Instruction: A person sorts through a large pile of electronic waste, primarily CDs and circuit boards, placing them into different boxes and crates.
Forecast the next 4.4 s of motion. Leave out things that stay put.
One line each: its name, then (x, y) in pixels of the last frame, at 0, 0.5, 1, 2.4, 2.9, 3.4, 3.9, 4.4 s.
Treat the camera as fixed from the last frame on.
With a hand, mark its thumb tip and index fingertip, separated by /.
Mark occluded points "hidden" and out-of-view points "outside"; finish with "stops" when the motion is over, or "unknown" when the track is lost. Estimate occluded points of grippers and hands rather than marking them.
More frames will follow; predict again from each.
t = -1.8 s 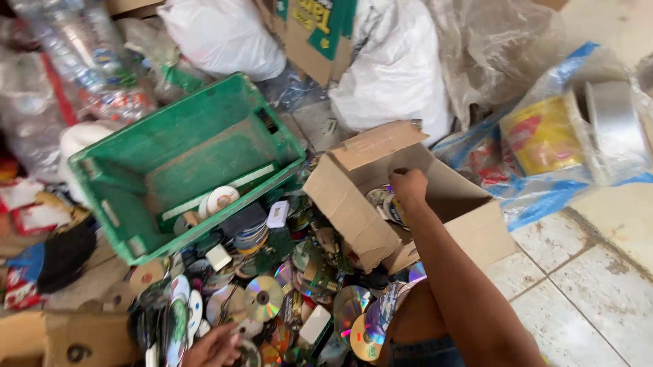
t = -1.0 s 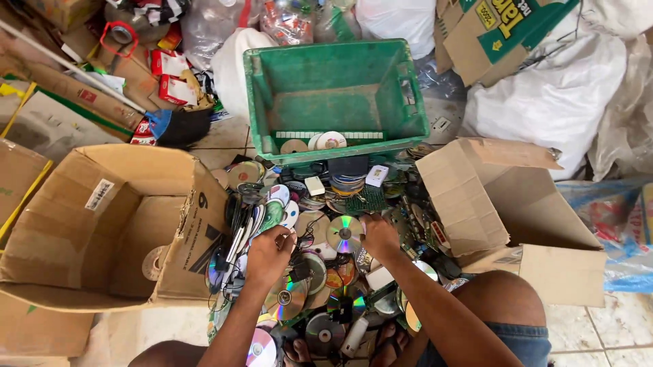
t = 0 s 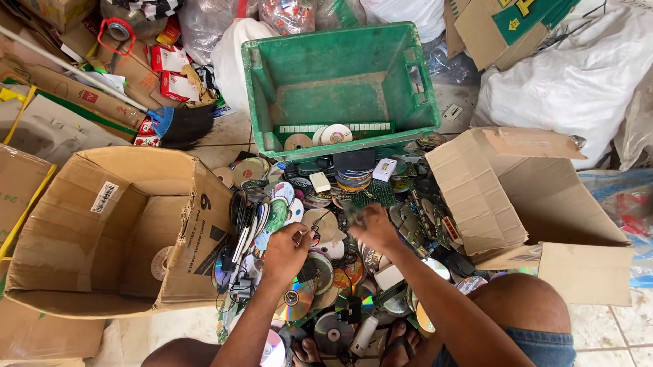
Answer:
white CD with grey printed label: (349, 215) (321, 215) (316, 217) (330, 122) (332, 134) stops
silver and pale blue labelled CD: (319, 224) (319, 224) (319, 224) (319, 224) (319, 224) (319, 224) (319, 224) (340, 235)
left hand: (311, 232)/(309, 228) (314, 221)/(306, 208) (304, 212)/(299, 205) unknown
right hand: (357, 228)/(360, 221) (346, 211)/(332, 213) (329, 230)/(326, 216) (341, 127)/(341, 110) (347, 134)/(344, 123) (347, 183)/(338, 176) (326, 238)/(335, 208) (347, 232)/(365, 206)

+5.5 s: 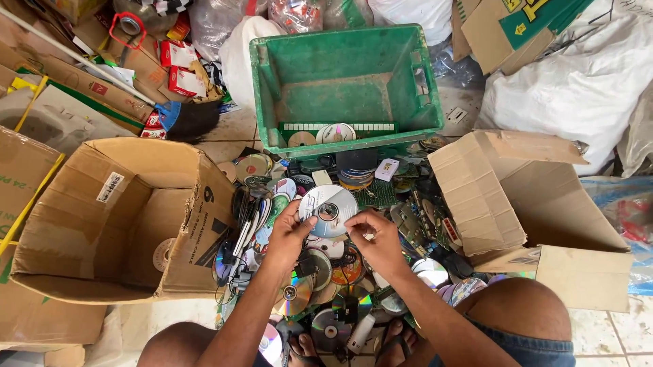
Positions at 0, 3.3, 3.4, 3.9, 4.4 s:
silver and pale blue labelled CD: (328, 211) (505, 205) hidden hidden hidden
left hand: (317, 217)/(316, 201) (321, 264)/(319, 252) (323, 264)/(324, 252) (311, 269)/(309, 252) (302, 273)/(302, 253)
right hand: (351, 230)/(346, 225) (524, 179)/(515, 170) (502, 181)/(492, 173) (367, 239)/(363, 235) (365, 270)/(355, 260)

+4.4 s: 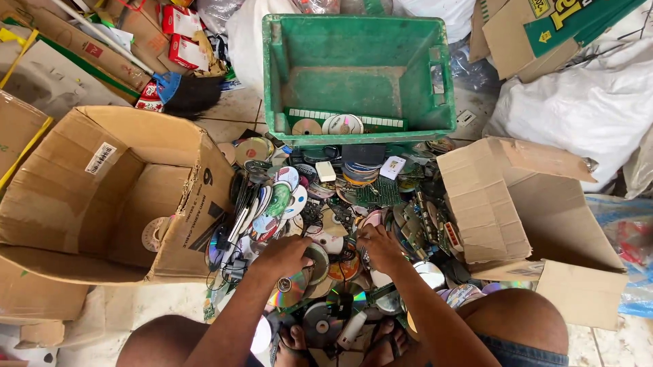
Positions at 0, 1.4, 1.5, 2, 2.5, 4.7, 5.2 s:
picture-label disc with gold underside: (371, 224) (350, 207) (342, 205) (325, 194) (321, 192) (499, 218) (487, 227)
left hand: (311, 260)/(311, 240) (324, 231)/(316, 213) (320, 221)/(319, 209) (302, 206)/(311, 196) (299, 201)/(303, 187) unknown
right hand: (371, 261)/(362, 251) (368, 194)/(366, 191) (363, 192)/(360, 188) (350, 195)/(348, 188) (347, 206)/(340, 197) (521, 222)/(522, 225) (511, 231)/(512, 235)

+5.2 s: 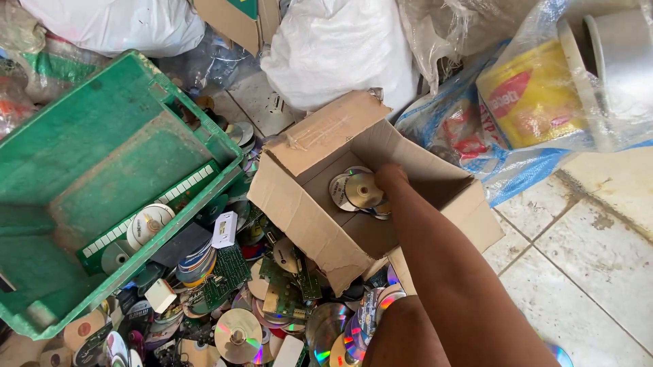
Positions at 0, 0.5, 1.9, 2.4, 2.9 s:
picture-label disc with gold underside: (362, 190) (341, 196) hidden hidden hidden
purple DVD with portrait label: (238, 335) (238, 335) (192, 355) outside outside
right hand: (381, 178)/(386, 179) (353, 179)/(348, 180) (209, 353)/(215, 349) outside outside

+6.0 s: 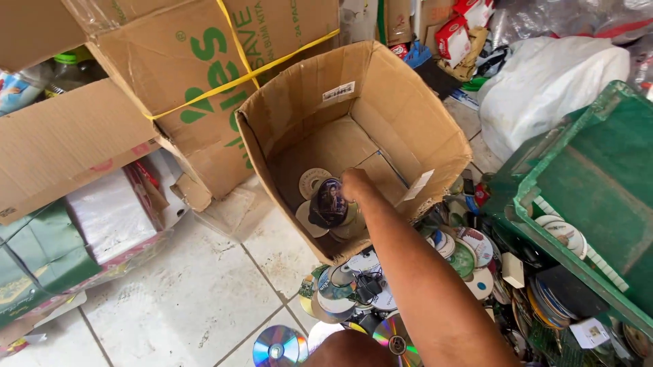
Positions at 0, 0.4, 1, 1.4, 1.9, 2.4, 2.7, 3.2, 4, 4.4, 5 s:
white CD with blue dot and swoosh: (480, 283) (480, 283) (480, 283) (477, 288) outside outside outside outside outside outside (601, 253)
right hand: (348, 189)/(345, 188) (362, 177)/(352, 165) (489, 315)/(489, 305) (466, 295)/(471, 283) outside outside outside outside outside outside (624, 274)/(648, 270)

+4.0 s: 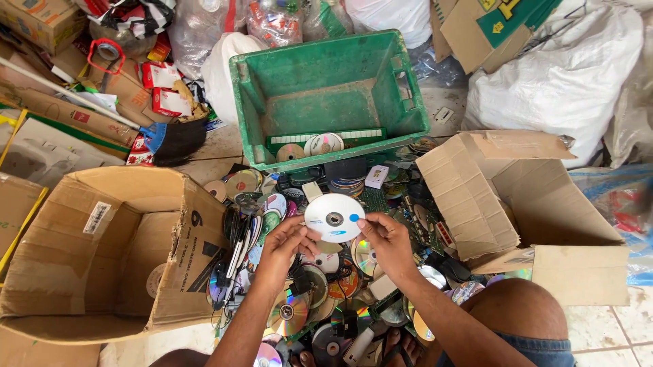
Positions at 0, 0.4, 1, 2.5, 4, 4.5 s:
white CD with blue dot and swoosh: (335, 218) (340, 209) (327, 134) (317, 144) stops
dark circuit board with connectors: hidden hidden (326, 223) (326, 223) (329, 242) (331, 250)
left hand: (303, 229)/(312, 218) (312, 237)/(318, 229) (332, 303)/(323, 280) (288, 252)/(280, 255) (310, 241)/(300, 220) (310, 250)/(295, 218)
right hand: (361, 223)/(359, 223) (366, 214)/(364, 212) (339, 135)/(342, 122) (318, 228)/(307, 225) (347, 231)/(338, 213) (347, 237)/(341, 226)

